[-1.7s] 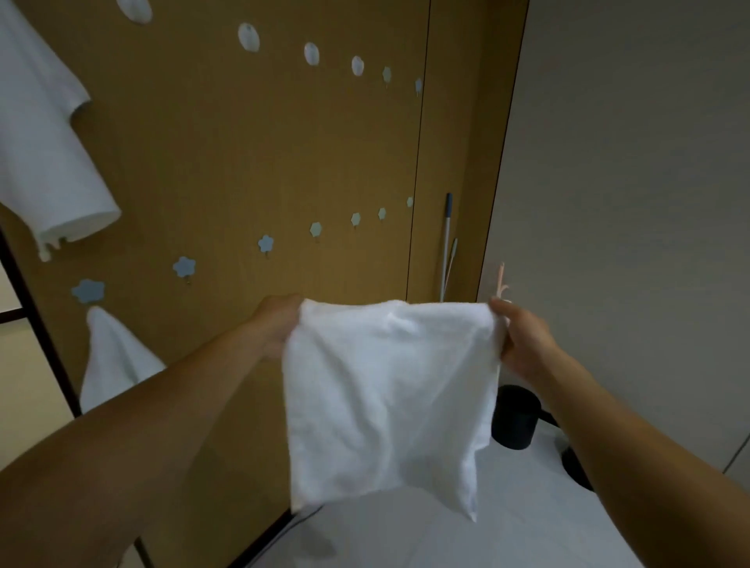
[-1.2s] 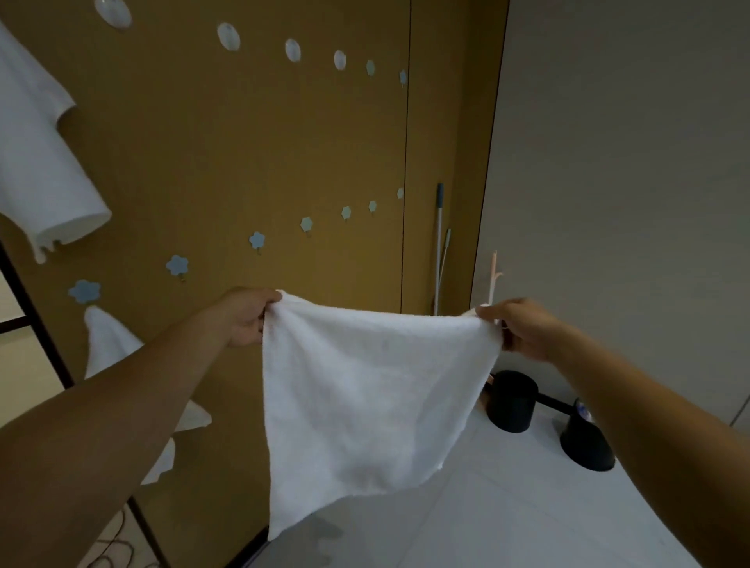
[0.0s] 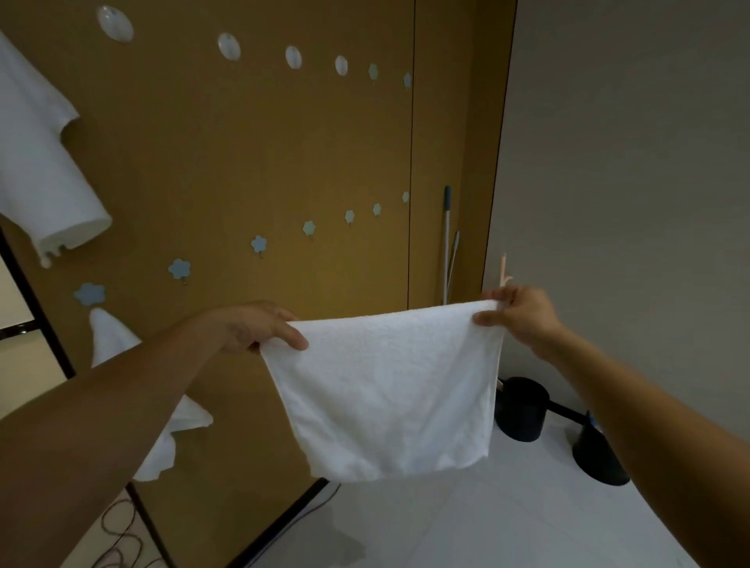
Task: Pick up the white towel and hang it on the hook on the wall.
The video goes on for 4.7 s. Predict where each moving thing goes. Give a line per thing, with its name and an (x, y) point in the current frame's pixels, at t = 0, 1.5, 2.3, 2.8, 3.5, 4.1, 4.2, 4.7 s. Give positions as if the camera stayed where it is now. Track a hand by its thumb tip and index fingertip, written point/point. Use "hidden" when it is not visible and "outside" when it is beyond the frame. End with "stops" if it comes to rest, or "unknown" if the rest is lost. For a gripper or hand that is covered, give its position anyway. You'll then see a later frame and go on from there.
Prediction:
white towel: (393, 392) (200, 207) (145, 147) (148, 143) (148, 135) (157, 152) stops
left hand: (307, 348)/(307, 338) (149, 106)/(151, 120) (85, 28)/(67, 34) (122, 48)/(113, 33) (136, 59)/(127, 48) (144, 74)/(111, 55) (142, 86)/(115, 66) (152, 113)/(120, 99)
right hand: (473, 317)/(481, 298) (199, 124)/(212, 131) (137, 26)/(141, 16) (129, 49)/(134, 48) (157, 68)/(145, 59) (147, 72)/(154, 50) (142, 86)/(153, 57) (160, 121)/(172, 116)

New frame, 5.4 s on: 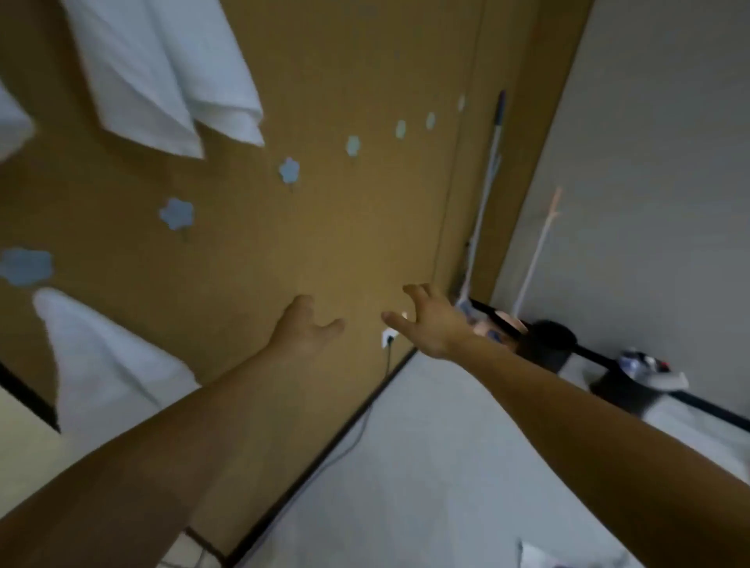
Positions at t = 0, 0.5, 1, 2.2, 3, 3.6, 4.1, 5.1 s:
white towel: hidden outside outside (708, 564) outside outside (658, 528) (650, 489)
left hand: (346, 322)/(318, 306) (617, 524)/(581, 473) outside (702, 565)/(692, 562) outside outside (559, 458)/(555, 441) (487, 317)/(480, 321)
right hand: (383, 311)/(406, 286) outside/(723, 558) outside outside outside outside outside/(731, 393) outside

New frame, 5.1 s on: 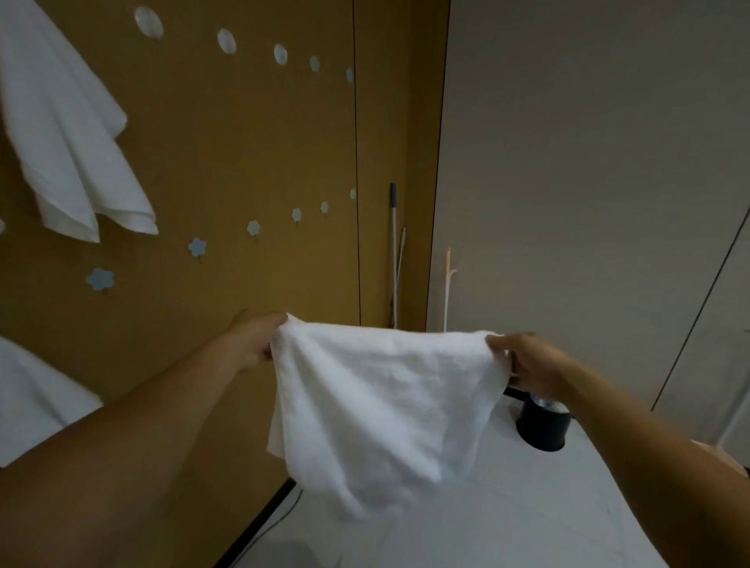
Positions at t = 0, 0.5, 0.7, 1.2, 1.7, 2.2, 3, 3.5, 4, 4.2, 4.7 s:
white towel: (381, 410) (401, 432) (400, 429) (392, 428) (378, 419) (283, 401) (177, 304) (209, 194) (178, 125) (170, 124) (185, 128)
left hand: (287, 319)/(290, 324) (296, 355)/(300, 351) (289, 361)/(295, 366) (303, 339)/(299, 343) (271, 379)/(265, 367) (144, 327)/(139, 331) (130, 189)/(123, 207) (158, 101)/(159, 119) (142, 3)/(130, 16) outside (145, 32)/(124, 9)
right hand: (486, 340)/(485, 347) (501, 330)/(502, 347) (502, 333)/(500, 349) (501, 326)/(508, 327) (449, 356)/(455, 345) (357, 291)/(359, 306) (205, 220)/(211, 210) (212, 113)/(215, 121) (180, 14)/(185, 25) outside/(168, 5) (183, 33)/(183, 24)

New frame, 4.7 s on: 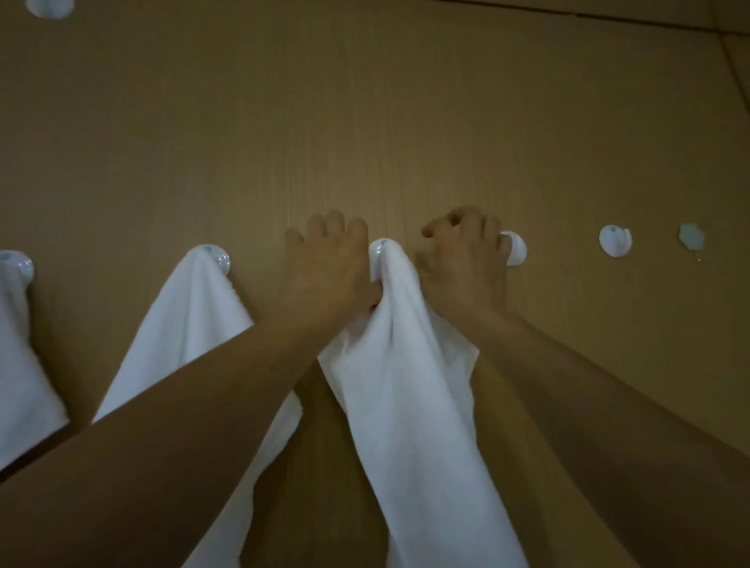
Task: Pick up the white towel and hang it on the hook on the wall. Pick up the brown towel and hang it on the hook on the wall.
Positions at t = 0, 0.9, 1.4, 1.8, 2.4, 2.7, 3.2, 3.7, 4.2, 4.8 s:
white towel: (416, 410) (423, 449) (419, 426) (397, 444) stops
left hand: (373, 269)/(349, 248) (408, 331)/(401, 326) (442, 479)/(377, 423) outside unknown
right hand: (430, 253)/(432, 242) (401, 318)/(415, 314) (448, 452)/(462, 416) outside unknown

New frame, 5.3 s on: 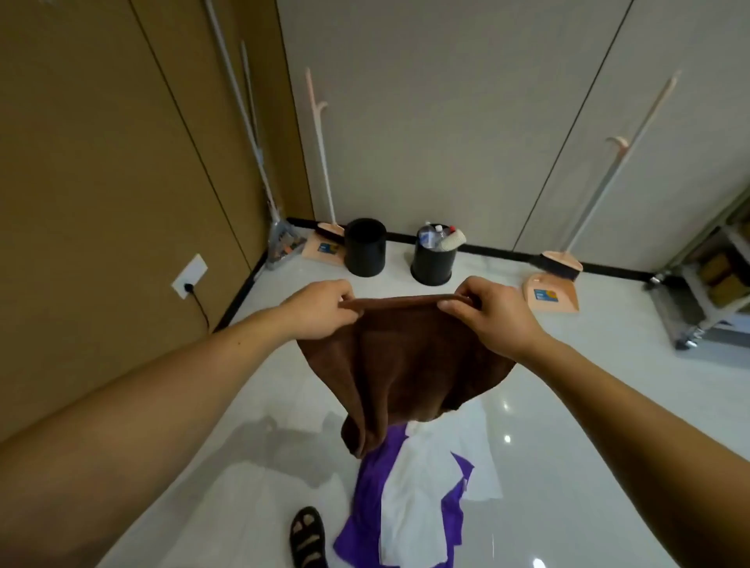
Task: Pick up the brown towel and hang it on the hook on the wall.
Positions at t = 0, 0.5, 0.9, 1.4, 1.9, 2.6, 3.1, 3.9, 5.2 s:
brown towel: (401, 361) (238, 332) outside outside outside outside outside outside outside
left hand: (363, 312)/(356, 313) (166, 133)/(188, 169) outside outside outside outside outside outside outside
right hand: (439, 300)/(452, 306) (247, 201)/(273, 218) outside outside outside outside outside outside/(43, 261) outside

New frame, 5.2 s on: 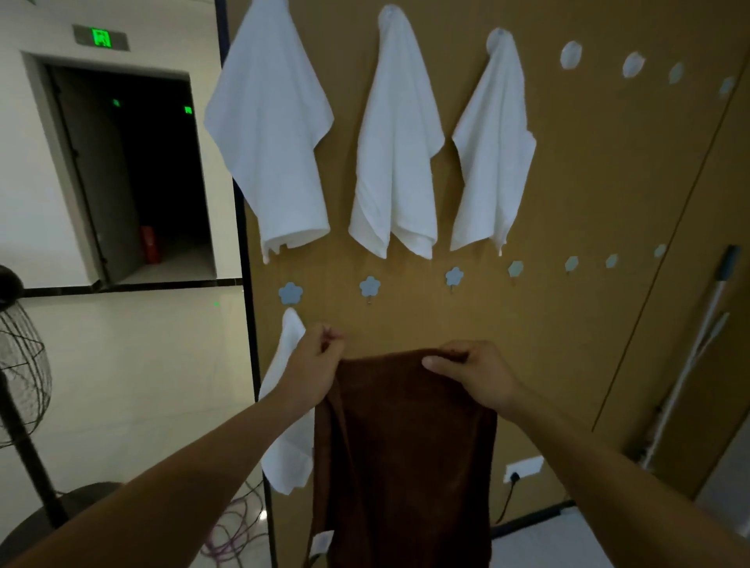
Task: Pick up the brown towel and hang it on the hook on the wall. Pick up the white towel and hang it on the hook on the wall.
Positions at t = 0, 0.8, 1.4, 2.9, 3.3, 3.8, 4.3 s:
brown towel: (404, 463) (383, 345) (377, 362) (365, 367) (365, 367) hidden hidden
left hand: (344, 339)/(345, 340) (347, 289)/(342, 301) (364, 330)/(349, 321) (370, 440)/(360, 433) (475, 564)/(473, 528) outside outside
right hand: (421, 362)/(422, 362) (387, 287)/(391, 291) (385, 321)/(389, 313) (404, 414)/(419, 388) outside outside outside

